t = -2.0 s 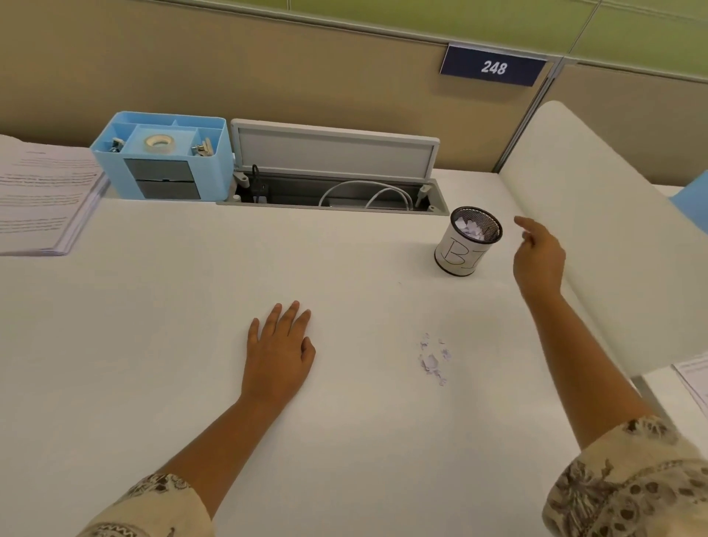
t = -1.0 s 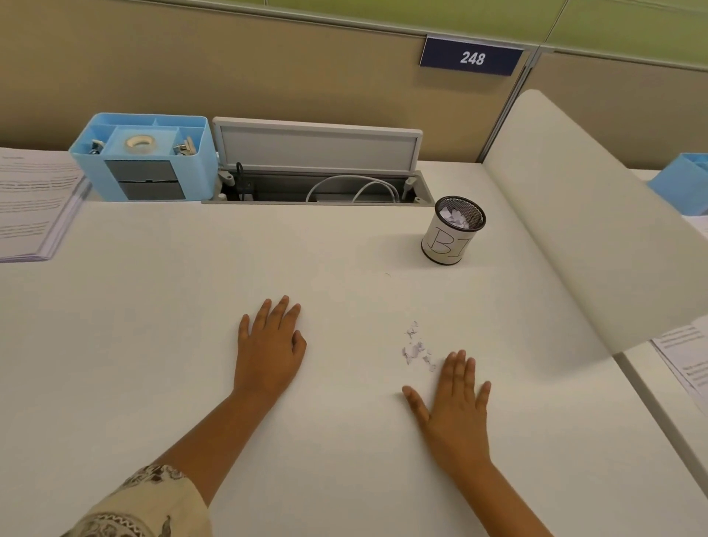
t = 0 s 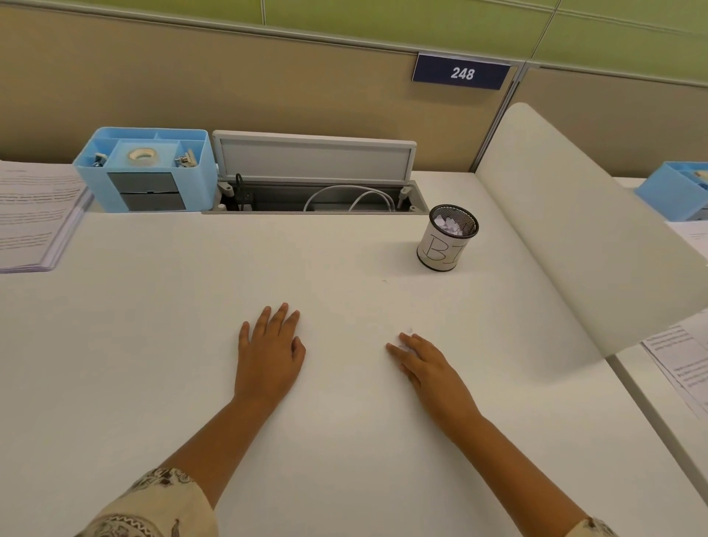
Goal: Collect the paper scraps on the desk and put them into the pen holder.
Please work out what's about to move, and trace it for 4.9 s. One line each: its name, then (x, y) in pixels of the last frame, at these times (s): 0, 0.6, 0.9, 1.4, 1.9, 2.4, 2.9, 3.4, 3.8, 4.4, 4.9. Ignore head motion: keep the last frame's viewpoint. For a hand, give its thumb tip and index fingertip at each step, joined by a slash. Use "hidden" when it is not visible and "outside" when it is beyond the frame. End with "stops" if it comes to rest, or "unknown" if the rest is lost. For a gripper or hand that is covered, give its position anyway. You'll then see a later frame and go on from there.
small white paper scraps: (407, 335) (414, 370) (419, 348) (456, 219) hidden hidden hidden hidden hidden hidden hidden
small white paper scraps: hidden hidden hidden (415, 366) (415, 366) (415, 366) (415, 366) (415, 366) (398, 365) (404, 373) (448, 288)
right hand: (400, 365)/(389, 342) (421, 372)/(411, 374) (422, 350)/(419, 340) (458, 219)/(457, 213) (457, 207)/(453, 197) (416, 315)/(403, 311) (427, 404)/(459, 365) (403, 377)/(430, 340) (402, 373)/(393, 362) (412, 368)/(402, 365) (446, 287)/(447, 283)

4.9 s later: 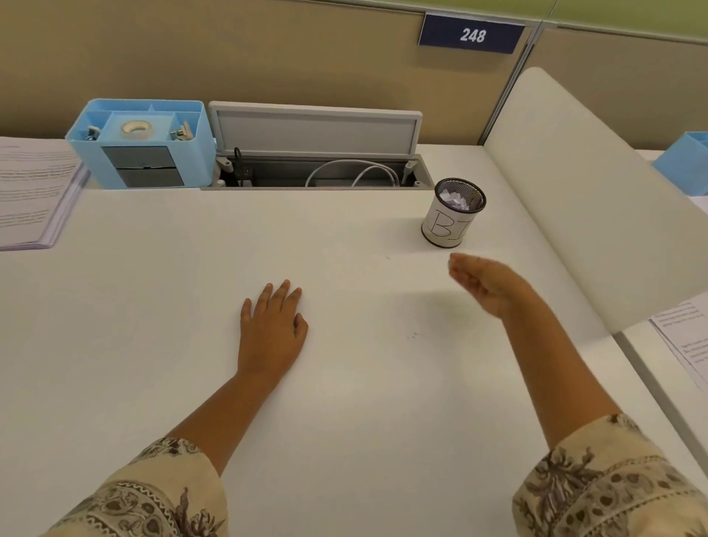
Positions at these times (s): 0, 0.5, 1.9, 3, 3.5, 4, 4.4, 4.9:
small white paper scraps: (452, 264) (467, 190) hidden hidden hidden hidden hidden hidden
tiny paper bits: (414, 334) (414, 334) (414, 334) (401, 336) (406, 333) (472, 217) (473, 191) hidden
right hand: (451, 263)/(452, 259) (470, 188)/(472, 179) (443, 339)/(443, 329) (412, 332)/(402, 331) (416, 332)/(411, 329) (474, 215)/(488, 215) (472, 186)/(482, 181) (435, 230)/(417, 226)

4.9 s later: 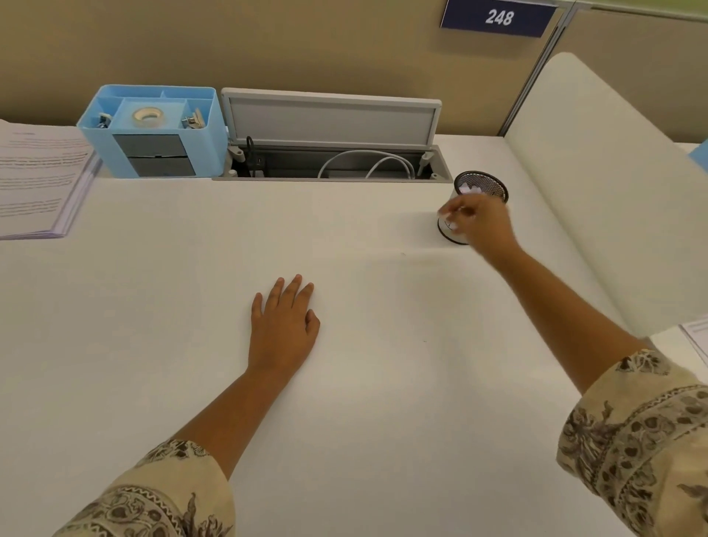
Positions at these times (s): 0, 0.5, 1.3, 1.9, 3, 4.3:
right hand: (454, 226)/(435, 222) (440, 333)/(424, 331) (424, 338)/(427, 345) (438, 332)/(435, 339) (432, 325)/(430, 329) (496, 185)/(501, 196)

